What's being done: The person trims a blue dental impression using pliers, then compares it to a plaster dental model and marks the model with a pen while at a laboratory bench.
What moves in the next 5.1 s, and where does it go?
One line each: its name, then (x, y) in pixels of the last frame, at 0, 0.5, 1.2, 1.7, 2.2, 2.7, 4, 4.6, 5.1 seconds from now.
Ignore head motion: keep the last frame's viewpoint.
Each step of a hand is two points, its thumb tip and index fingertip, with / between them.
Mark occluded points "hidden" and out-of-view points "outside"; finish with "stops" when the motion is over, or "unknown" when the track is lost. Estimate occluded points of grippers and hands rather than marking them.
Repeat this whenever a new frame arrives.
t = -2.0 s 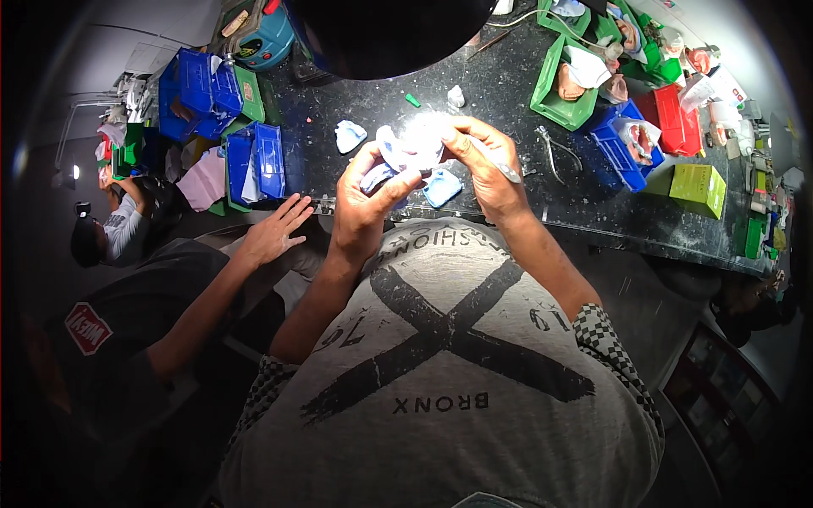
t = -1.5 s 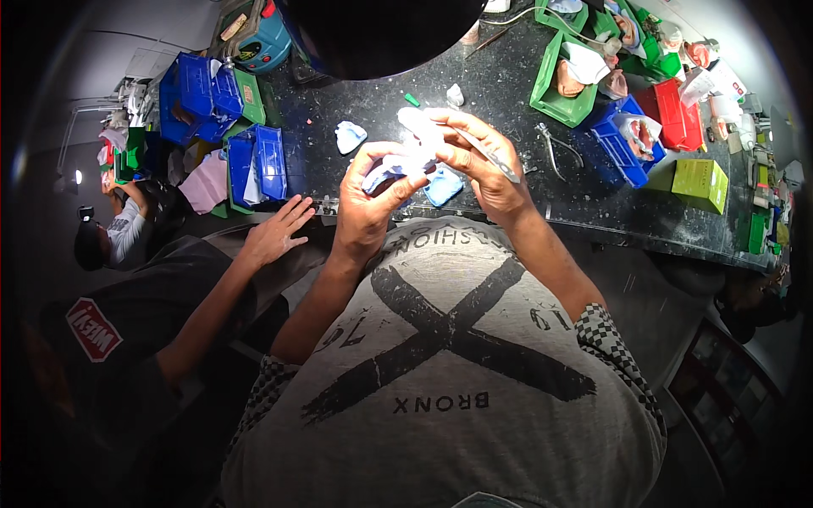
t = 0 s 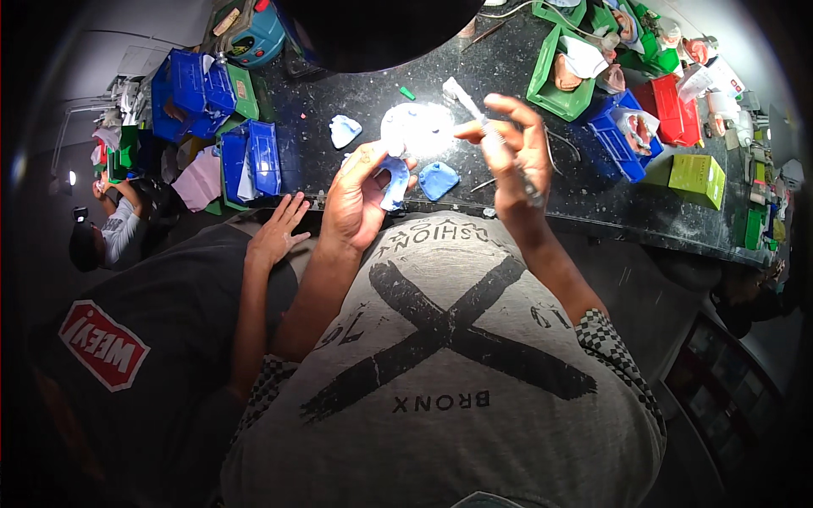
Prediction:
pale plaster dental arch model: (415, 128) (414, 127) (420, 122) (396, 111) (399, 109) (403, 115) stops
slim metal carving knife: (489, 133) (470, 174) (476, 179) (460, 190) (450, 192) (451, 189) (449, 184) (448, 187) (448, 193)
right hand: (488, 142)/(485, 103) (453, 164)/(441, 151) (447, 162)/(442, 147) (431, 174)/(429, 154) (419, 174)/(417, 152) (418, 172)/(416, 149) (418, 167)/(417, 147) (415, 174)/(414, 153) (421, 173)/(416, 159)

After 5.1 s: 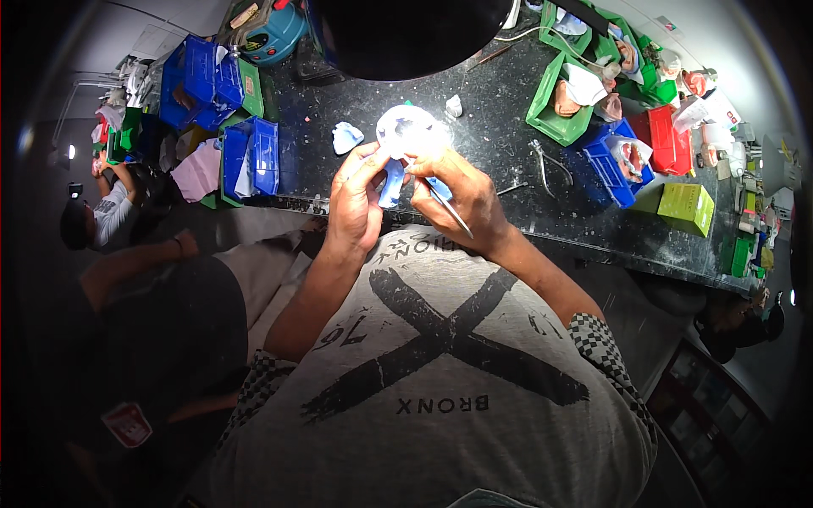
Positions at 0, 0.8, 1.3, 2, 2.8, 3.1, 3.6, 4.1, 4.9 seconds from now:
pale plaster dental arch model: (408, 130) (409, 132) (409, 130) (408, 131) (409, 130) (410, 130) (393, 144) (415, 164) (437, 148)
blue arch-shaped dental impression: (393, 182) (392, 183) (392, 183) (392, 183) (392, 181) (392, 181) (378, 196) (379, 203) (400, 182)
slim metal carving knife: (446, 206) (443, 199) (445, 200) (448, 206) (452, 211) (455, 211) (495, 189) (468, 179) (480, 171)
left hand: (379, 150)/(388, 142) (380, 152)/(389, 146) (380, 150)/(388, 145) (379, 150)/(387, 145) (379, 149)/(387, 142) (380, 149)/(388, 141) (366, 167)/(375, 163) (375, 177)/(386, 173) (392, 180)/(387, 167)
right hand: (421, 185)/(417, 170) (417, 180)/(415, 161) (417, 178)/(413, 161) (417, 182)/(417, 168) (418, 189)/(422, 172) (421, 188)/(424, 175) (462, 164)/(455, 156) (440, 173)/(436, 163) (473, 160)/(478, 145)

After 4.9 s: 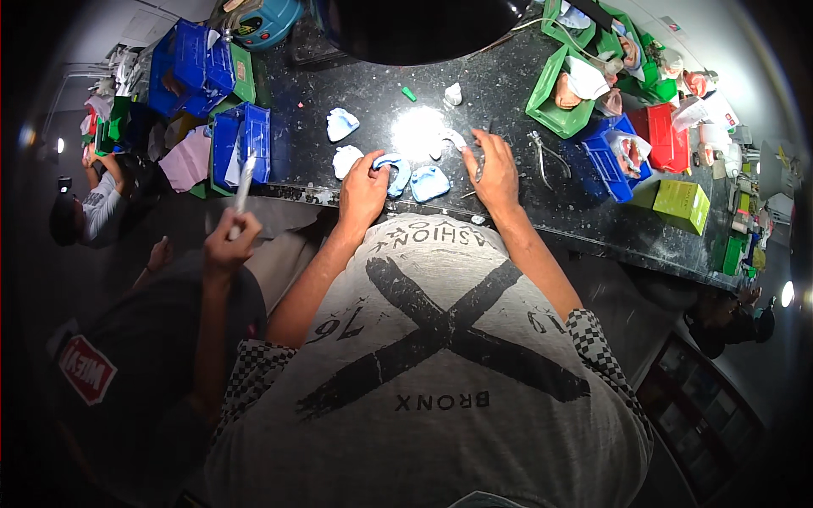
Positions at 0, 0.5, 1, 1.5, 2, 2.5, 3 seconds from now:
pale plaster dental arch model: (440, 140) (440, 140) (440, 140) (445, 129) (418, 120) (402, 128) (407, 132)
blue arch-shaped dental impression: (395, 170) (392, 170) (384, 167) (376, 165) (376, 165) hidden hidden
slim metal carving knife: (480, 161) (488, 127) stops
white marker pen: (243, 194) (243, 194) (300, 175) (543, 173) (506, 179) (474, 193) (482, 204)
left hand: (387, 168)/(382, 155) (383, 184)/(382, 169) (392, 202)/(402, 208) (444, 146)/(436, 130) (389, 105)/(420, 108) (356, 94)/(422, 109) (363, 100)/(414, 108)
right hand: (471, 149)/(476, 135) (410, 167)/(395, 135) (343, 163)/(335, 152) (524, 158)/(530, 154) (474, 165)/(483, 141) (430, 175)/(441, 151) (443, 182)/(454, 161)

